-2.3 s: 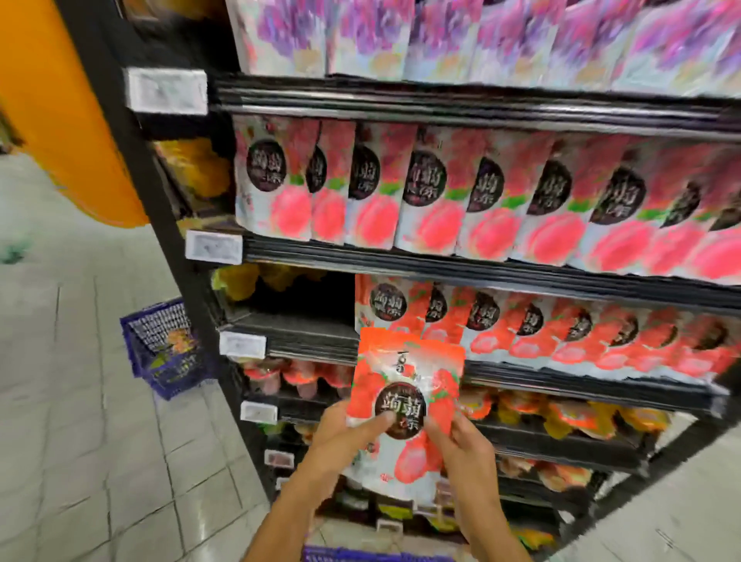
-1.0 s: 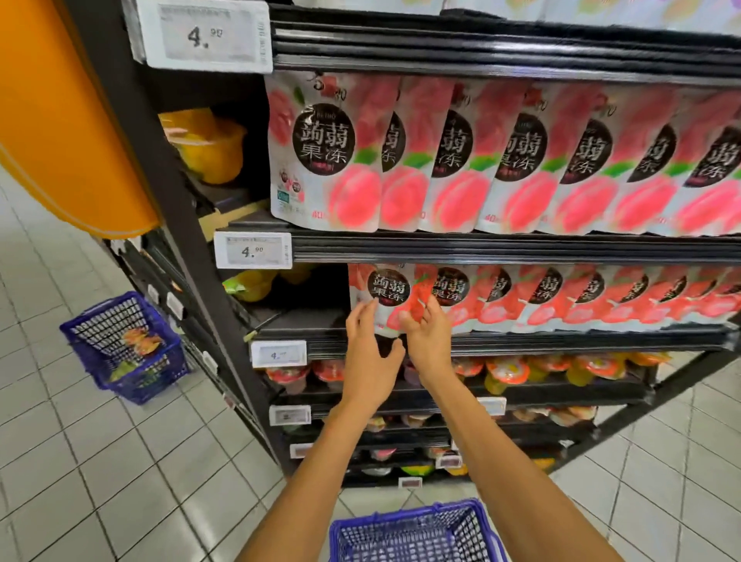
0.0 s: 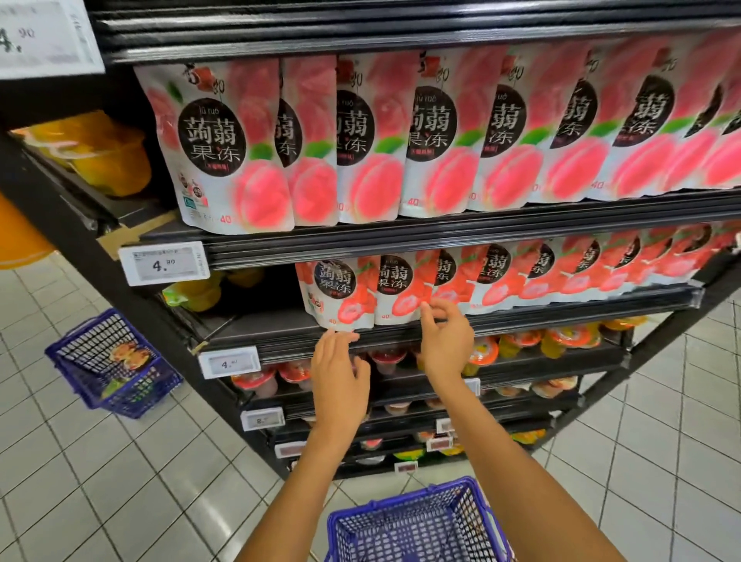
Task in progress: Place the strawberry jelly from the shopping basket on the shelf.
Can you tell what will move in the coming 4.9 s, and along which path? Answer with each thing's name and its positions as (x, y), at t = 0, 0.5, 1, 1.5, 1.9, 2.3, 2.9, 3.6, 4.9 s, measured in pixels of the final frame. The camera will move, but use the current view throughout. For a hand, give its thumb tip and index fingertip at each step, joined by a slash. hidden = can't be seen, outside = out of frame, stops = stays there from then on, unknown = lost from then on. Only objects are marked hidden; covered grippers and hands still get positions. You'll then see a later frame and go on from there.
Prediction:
left hand: (356, 357)/(359, 338) (407, 363)/(406, 325) (418, 360)/(404, 323) (433, 356)/(418, 319) (488, 343)/(488, 310) (513, 345)/(515, 314) (509, 346)/(510, 315) (509, 344)/(506, 316) (504, 346)/(504, 317)
right hand: (427, 301)/(428, 304) (477, 302)/(475, 303) (516, 299)/(511, 300) (522, 310)/(515, 303) (548, 301)/(553, 291) (590, 297)/(595, 291) (636, 284)/(638, 280) (664, 274)/(660, 271) (685, 273)/(680, 271)

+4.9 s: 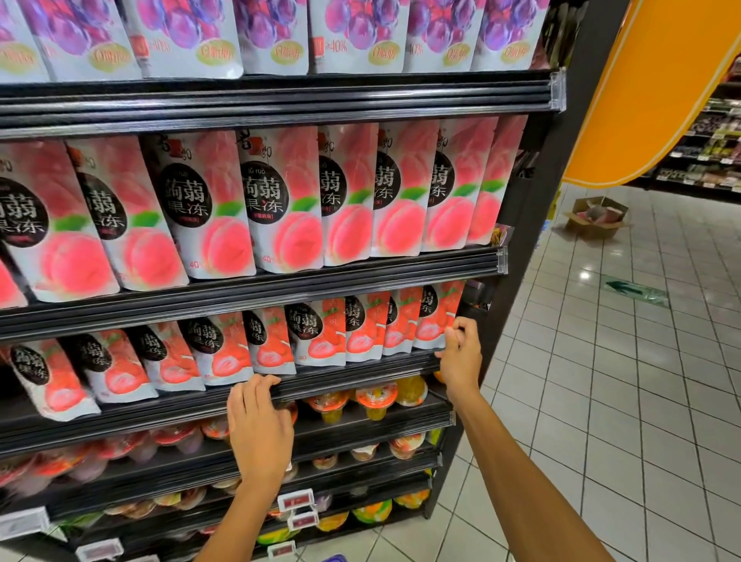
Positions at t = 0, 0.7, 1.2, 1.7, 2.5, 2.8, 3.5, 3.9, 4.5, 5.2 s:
empty blue plastic shopping basket: (335, 559) (335, 559) (335, 559) (335, 559) (335, 559) outside outside outside outside outside
left hand: (275, 417)/(271, 385) (278, 419)/(275, 385) (279, 422)/(278, 384) (271, 412)/(276, 381) outside outside outside outside unknown
right hand: (451, 329)/(447, 327) (452, 337)/(449, 326) (444, 343)/(449, 328) (426, 367)/(433, 351) outside outside outside outside outside outside

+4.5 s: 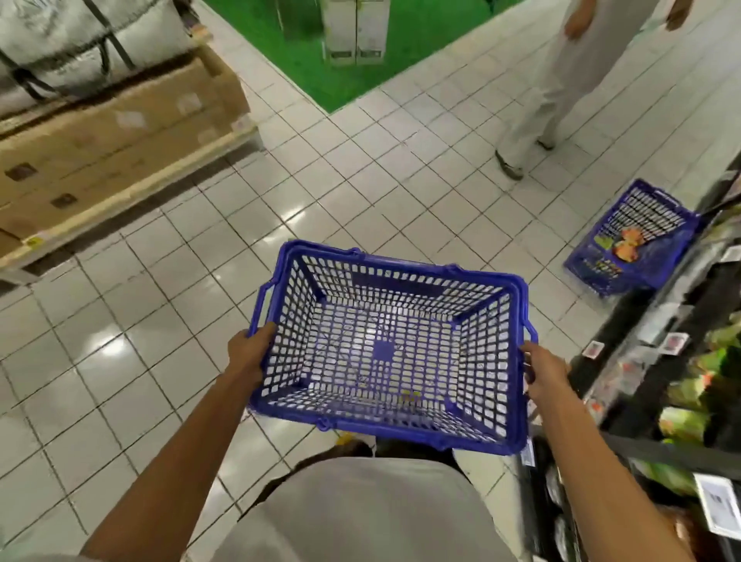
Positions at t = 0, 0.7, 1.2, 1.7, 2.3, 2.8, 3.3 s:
empty blue plastic shopping basket: (389, 348) (363, 101) outside outside outside (289, 2) (297, 40)
left hand: (280, 327)/(270, 335) (275, 144)/(270, 161) (250, 47)/(254, 60) outside outside/(249, 4) (261, 51)/(261, 48) (271, 79)/(270, 81)
right hand: (517, 348)/(518, 352) (453, 116)/(452, 122) (408, 11)/(408, 17) outside outside (329, 5)/(328, 1) (334, 38)/(332, 37)

